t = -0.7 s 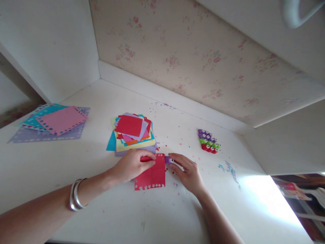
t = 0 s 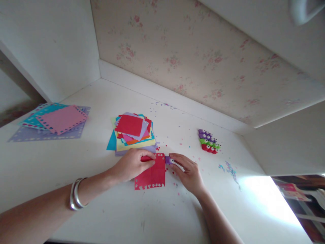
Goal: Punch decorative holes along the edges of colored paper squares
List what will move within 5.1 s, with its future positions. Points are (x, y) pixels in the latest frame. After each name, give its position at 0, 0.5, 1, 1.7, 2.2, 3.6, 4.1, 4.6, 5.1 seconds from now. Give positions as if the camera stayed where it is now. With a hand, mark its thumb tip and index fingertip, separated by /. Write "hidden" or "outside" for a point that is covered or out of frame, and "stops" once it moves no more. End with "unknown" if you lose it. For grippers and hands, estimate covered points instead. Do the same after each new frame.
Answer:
red paper square with punched edges: (152, 174) (151, 174) (153, 177) (155, 179) (155, 179) (153, 174) (153, 179) (153, 178) (157, 178)
small purple craft punch: (169, 161) (166, 163) (163, 165) (162, 165) (161, 164) (190, 160) (223, 132) (216, 134) hidden
left hand: (155, 161)/(157, 160) (154, 161)/(157, 160) (155, 166)/(158, 164) (153, 167)/(157, 166) (154, 167)/(158, 167) (158, 166)/(160, 159) (157, 167)/(161, 157) (157, 166)/(162, 158) (158, 166)/(163, 161)
right hand: (172, 165)/(169, 157) (170, 166)/(166, 161) (169, 168)/(162, 163) (168, 169)/(161, 163) (168, 169)/(160, 166) (195, 163)/(190, 160) (228, 134)/(224, 131) (221, 136)/(214, 132) (219, 150)/(214, 147)

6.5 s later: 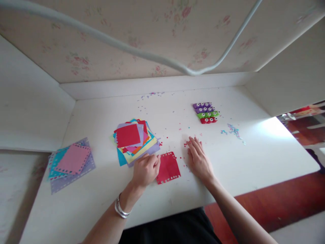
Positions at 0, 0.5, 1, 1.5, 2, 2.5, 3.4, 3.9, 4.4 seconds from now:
cluster of purple, green and red craft punches: (206, 113) (206, 113) (206, 113) (206, 113) (206, 113) (206, 113) (210, 112) (207, 112) (189, 108)
left hand: (159, 158)/(154, 168) (159, 161)/(153, 172) (158, 161)/(152, 171) (158, 160)/(153, 168) (160, 161)/(154, 169) (174, 147)/(169, 152) unknown
right hand: (191, 152)/(185, 142) (190, 151)/(187, 147) (192, 151)/(187, 148) (194, 152)/(191, 151) (194, 153)/(190, 152) (227, 123)/(224, 122) (221, 101)/(213, 102) (217, 101)/(209, 102) (199, 97)/(192, 98)

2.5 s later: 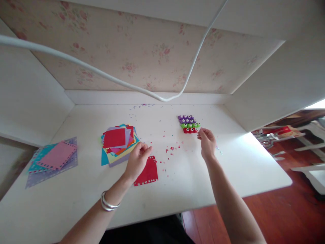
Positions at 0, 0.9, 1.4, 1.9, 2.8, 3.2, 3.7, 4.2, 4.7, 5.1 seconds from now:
cluster of purple, green and red craft punches: (189, 124) (191, 123) (188, 123) (173, 118) (148, 110) stops
right hand: (200, 131)/(199, 131) (199, 114)/(194, 115) (195, 114)/(190, 115) (180, 109)/(176, 110) (158, 100)/(156, 101) (153, 118)/(152, 122) (146, 118)/(146, 122) (142, 118)/(143, 122) (143, 118)/(144, 120) (146, 118)/(148, 122)

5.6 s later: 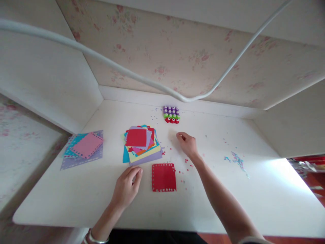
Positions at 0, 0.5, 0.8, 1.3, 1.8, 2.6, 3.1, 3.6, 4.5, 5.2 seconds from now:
left hand: (140, 173)/(142, 172) (151, 157)/(154, 153) (156, 158)/(159, 151) (149, 154)/(152, 151) (141, 151)/(142, 145) (148, 155)/(144, 144) (138, 148)/(138, 144) (133, 144)/(132, 143) (134, 145)/(134, 140) (137, 148)/(140, 141)
right hand: (178, 136)/(176, 138) (185, 156)/(187, 166) (185, 154)/(185, 164) (181, 149)/(181, 158) (179, 151)/(181, 160) (177, 152)/(180, 160) (177, 152)/(178, 160) stops

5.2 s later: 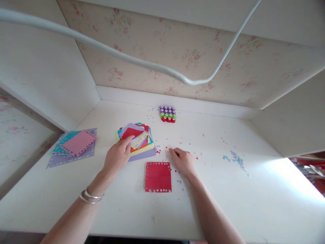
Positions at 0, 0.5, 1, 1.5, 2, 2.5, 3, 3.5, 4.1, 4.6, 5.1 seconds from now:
yellow punched paper square: (140, 140) (140, 140) (140, 141) (138, 137) (141, 139) (141, 138) (136, 145) (76, 139) (78, 142) (79, 138) (74, 143)
left hand: (130, 143)/(133, 138) (137, 148)/(137, 143) (131, 145)/(134, 137) (133, 147)/(134, 139) (136, 148)/(137, 143) (135, 147)/(136, 143) (135, 145)/(136, 144) (64, 135)/(64, 131) (67, 138)/(65, 132) (84, 144)/(84, 138) (141, 147)/(142, 143)

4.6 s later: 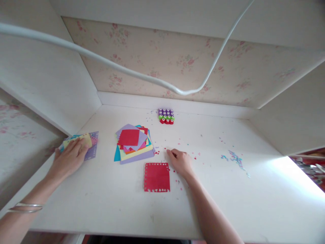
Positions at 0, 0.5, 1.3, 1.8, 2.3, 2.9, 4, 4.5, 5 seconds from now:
red paper square with punched edges: (157, 177) (157, 177) (157, 177) (157, 176) (159, 174) (160, 170) (165, 156) (170, 157) (182, 147)
small red craft punch: hidden hidden hidden hidden (169, 122) (174, 131) (169, 163) (163, 168) (160, 164)
left hand: (86, 147)/(86, 141) (140, 149)/(141, 145) (129, 144)/(131, 137) (136, 152)/(141, 148) (163, 182)/(166, 176) (162, 183)/(166, 172) (171, 169)/(172, 156) (163, 168)/(169, 165) (165, 167)/(165, 160)
right hand: (169, 151)/(171, 158) (170, 151)/(171, 159) (167, 153)/(169, 159) (167, 171)/(164, 163) (178, 131)/(172, 127) (176, 131)/(174, 130) (174, 165)/(170, 161) (173, 157)/(171, 141) (184, 150)/(183, 156)

